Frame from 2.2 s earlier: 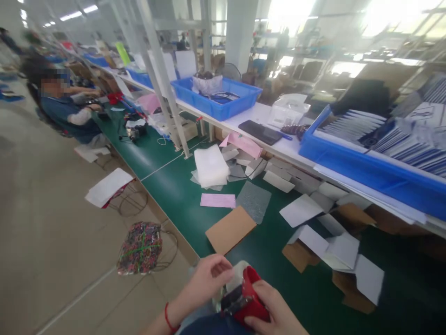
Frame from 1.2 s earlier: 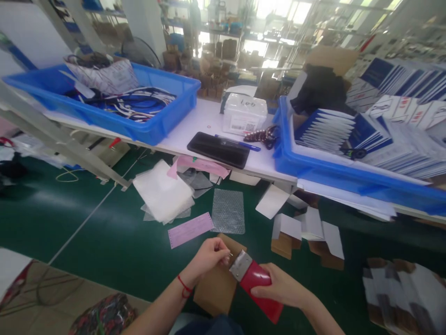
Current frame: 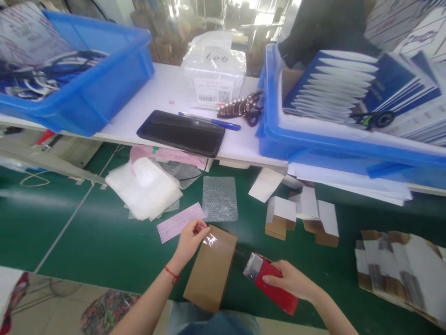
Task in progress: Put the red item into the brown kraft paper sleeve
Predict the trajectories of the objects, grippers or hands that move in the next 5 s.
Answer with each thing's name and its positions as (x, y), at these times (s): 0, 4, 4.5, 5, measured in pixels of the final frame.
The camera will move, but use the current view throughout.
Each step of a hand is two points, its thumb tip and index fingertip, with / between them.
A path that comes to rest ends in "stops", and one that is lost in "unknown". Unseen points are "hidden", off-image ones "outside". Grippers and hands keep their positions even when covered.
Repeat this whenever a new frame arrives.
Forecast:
red packing tape dispenser: (272, 283) hidden hidden (262, 320)
left hand: (210, 227)/(206, 229) (237, 230)/(229, 231) (234, 236)/(230, 235) (231, 262)/(232, 244)

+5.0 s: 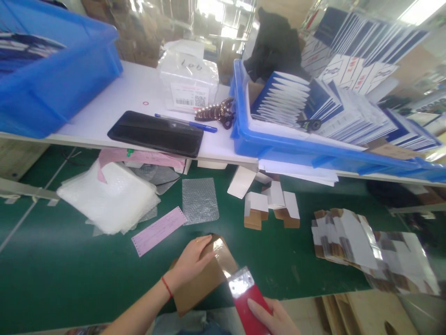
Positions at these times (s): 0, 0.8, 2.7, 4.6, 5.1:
red packing tape dispenser: (249, 303) hidden (237, 301) (257, 314) (230, 292)
brown kraft cardboard box: (200, 275) (205, 274) (209, 272) (208, 295) (191, 283)
left hand: (217, 259)/(216, 242) (220, 286)/(232, 259) (235, 275)/(233, 251) (213, 258)/(211, 251) (198, 249)/(199, 237)

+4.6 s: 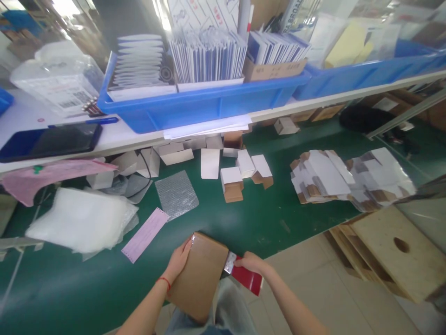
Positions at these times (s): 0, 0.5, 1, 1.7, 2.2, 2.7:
red packing tape dispenser: (245, 274) (205, 264) (213, 272) (231, 264) (201, 264) (192, 266)
brown kraft cardboard box: (197, 275) (174, 271) (171, 282) (187, 282) (175, 288) (167, 286)
left hand: (190, 242)/(193, 238) (172, 239)/(176, 229) (168, 260)/(172, 242) (180, 258)/(183, 246) (157, 264)/(160, 253) (156, 272)/(158, 253)
right hand: (236, 265)/(243, 269) (196, 252)/(203, 256) (203, 262)/(211, 265) (224, 256)/(229, 260) (189, 258)/(198, 259) (182, 261)/(190, 262)

